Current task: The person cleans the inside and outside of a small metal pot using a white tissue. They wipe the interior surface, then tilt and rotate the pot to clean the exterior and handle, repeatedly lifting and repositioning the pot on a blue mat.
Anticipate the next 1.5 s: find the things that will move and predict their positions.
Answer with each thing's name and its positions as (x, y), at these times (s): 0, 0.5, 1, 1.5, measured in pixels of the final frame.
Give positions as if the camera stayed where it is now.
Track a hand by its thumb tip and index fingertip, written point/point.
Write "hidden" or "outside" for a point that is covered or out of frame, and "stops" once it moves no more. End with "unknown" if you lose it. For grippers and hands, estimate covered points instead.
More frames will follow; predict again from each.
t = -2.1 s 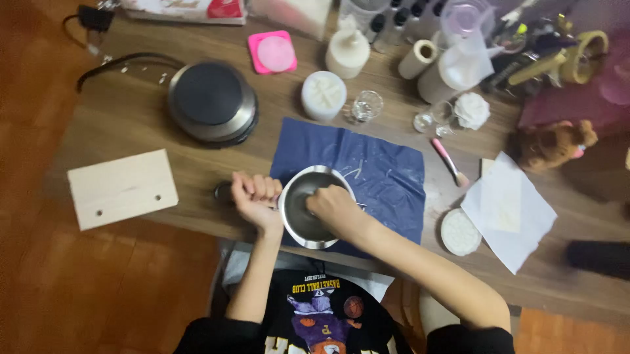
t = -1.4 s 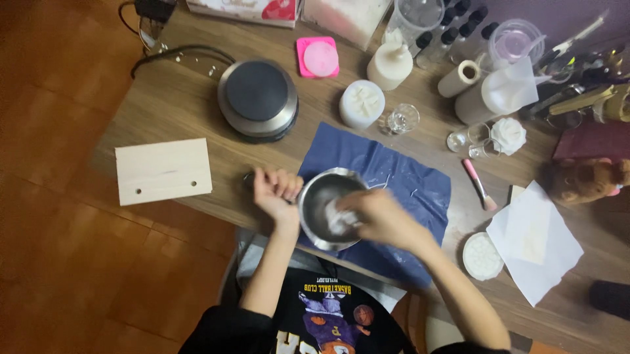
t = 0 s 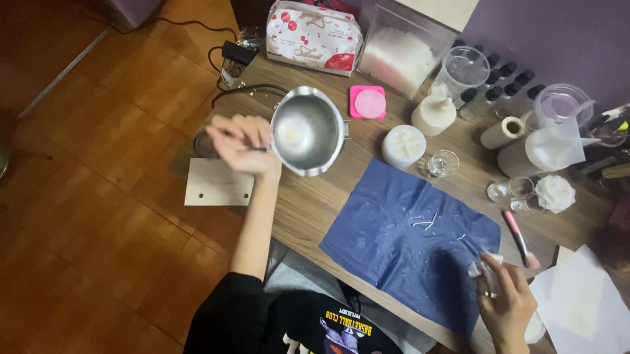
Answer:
small steel pot with black handle: (307, 131) (309, 112) (306, 106) (306, 106)
crumpled white tissue: (483, 269) (453, 268) (463, 306) (480, 324)
left hand: (215, 130)/(240, 136) (218, 110)/(241, 114) (240, 185)/(221, 172) (280, 192)/(290, 198)
right hand: (486, 276)/(484, 256) (452, 278)/(450, 258) (467, 307)/(475, 287) (492, 314)/(490, 311)

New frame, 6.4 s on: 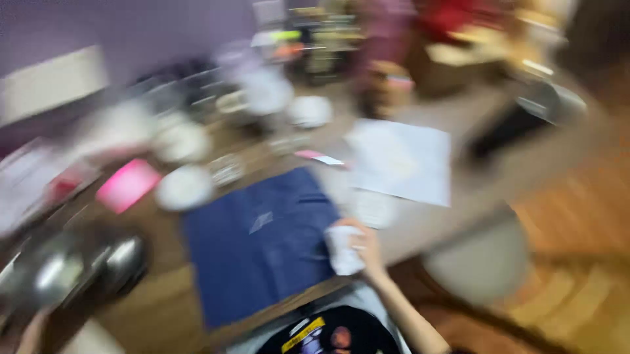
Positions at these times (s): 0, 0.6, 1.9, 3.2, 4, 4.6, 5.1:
small steel pot with black handle: (54, 272) (99, 275) (212, 277) (223, 273) (222, 272) (223, 273) (215, 288)
crumpled white tissue: (344, 249) (365, 240) hidden hidden (232, 274) (220, 281) (207, 289)
left hand: (41, 313)/(27, 308) (104, 321)/(55, 349) (201, 309)/(183, 312) (210, 314)/(187, 307) (215, 311)/(189, 307) (215, 315)/(187, 313) (204, 332)/(186, 338)
right hand: (352, 244)/(340, 226) (361, 229)/(357, 222) (233, 266)/(226, 267) (232, 276)/(222, 277) (244, 276)/(240, 277) (231, 273)/(221, 271) (213, 296)/(208, 289)

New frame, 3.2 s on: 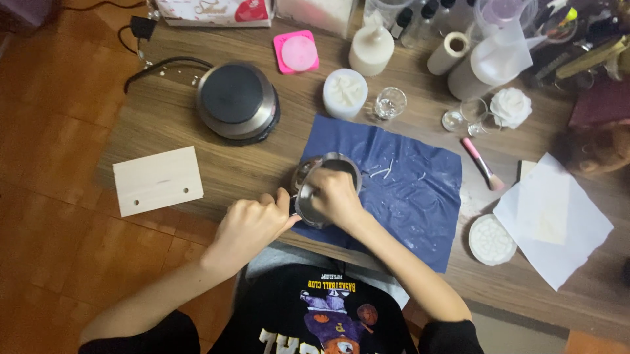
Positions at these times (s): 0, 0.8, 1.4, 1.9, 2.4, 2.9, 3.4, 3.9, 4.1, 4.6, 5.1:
small steel pot with black handle: (325, 189) (325, 187) (323, 188) (312, 197) (216, 98) (223, 96) (226, 88) (228, 88) (230, 90) stops
crumpled white tissue: hidden (318, 190) (320, 194) (322, 200) (371, 235) (351, 222) (353, 228) (356, 231) (355, 230) (351, 232) (349, 230)
left hand: (293, 215)/(278, 194) (299, 216)/(281, 196) (294, 218)/(273, 198) (281, 226)/(264, 219) (208, 151)/(177, 158) (211, 141)/(183, 147) (211, 133)/(190, 141) (212, 131)/(190, 146) (215, 136)/(195, 147) (217, 137)/(198, 150) (218, 138)/(198, 152)
right hand: (318, 193)/(311, 187) (327, 199)/(322, 198) (318, 189)/(312, 181) (324, 211)/(324, 200) (374, 245)/(379, 231) (355, 232)/(356, 221) (359, 231)/(356, 227) (362, 234)/(357, 231) (360, 234)/(355, 231) (360, 236)/(352, 232) (356, 237)/(349, 231)

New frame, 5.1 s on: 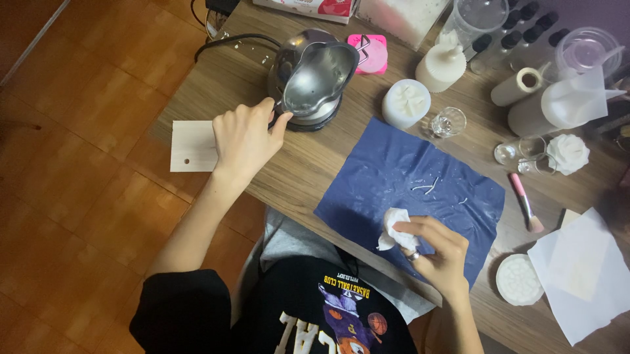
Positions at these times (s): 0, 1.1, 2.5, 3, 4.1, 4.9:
small steel pot with black handle: (314, 74) (311, 75) (377, 186) (376, 185) (378, 185) (382, 187)
crumpled white tissue: (397, 230) (396, 230) (411, 225) hidden (363, 210) (370, 207)
left hand: (286, 115)/(265, 123) (285, 116)/(264, 127) (339, 212)/(332, 202) (333, 220)/(335, 216) (348, 222)/(336, 216) (351, 220)/(340, 216)
right hand: (403, 239)/(396, 232) (402, 240)/(395, 231) (418, 239)/(411, 224) (381, 207)/(376, 207) (356, 212)/(357, 207) (371, 212)/(369, 214)

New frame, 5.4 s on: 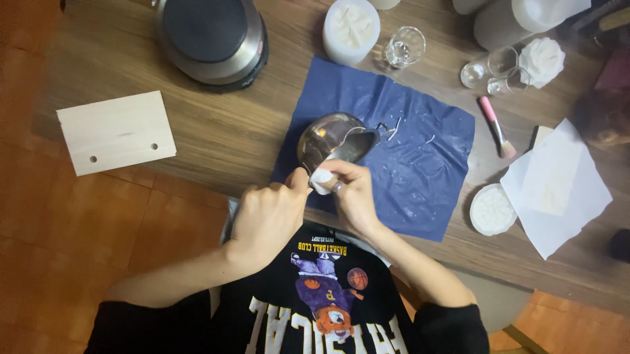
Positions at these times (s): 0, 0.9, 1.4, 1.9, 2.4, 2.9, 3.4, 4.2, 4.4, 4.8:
small steel pot with black handle: (336, 147) (330, 142) (327, 145) (329, 141) (326, 143) (306, 136) (193, 13) (206, 7) (207, 7) (211, 8)
crumpled white tissue: (323, 181) (313, 176) hidden hidden hidden (333, 168) (340, 183) (345, 188) stops
left hand: (306, 193)/(293, 191) (302, 190)/(287, 188) (301, 191)/(284, 187) (302, 190)/(286, 188) (300, 191)/(285, 190) (274, 179)/(254, 166) (182, 82)/(147, 94) (193, 74)/(165, 88) (195, 75)/(168, 84) (202, 78)/(176, 82)
right hand: (316, 177)/(312, 173) (325, 184)/(311, 176) (344, 152)/(337, 148) (324, 157)/(324, 153) (320, 155)/(320, 157) (335, 183)/(342, 185) (348, 199)/(349, 205) (353, 202)/(356, 209) (355, 204)/(358, 209) (358, 206)/(359, 212)

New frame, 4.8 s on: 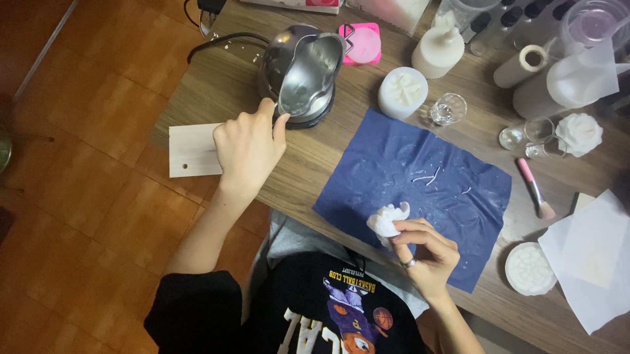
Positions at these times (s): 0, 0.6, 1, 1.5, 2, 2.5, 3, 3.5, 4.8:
left hand: (284, 117)/(265, 118) (283, 114)/(264, 118) (283, 114)/(264, 118) (283, 113)/(265, 118) (283, 115)/(264, 119) (282, 114)/(262, 123) (282, 117)/(260, 130) stops
right hand: (395, 236)/(395, 241) (395, 239)/(396, 244) (394, 239)/(396, 245) (391, 240)/(393, 246) (390, 241)/(391, 246) stops

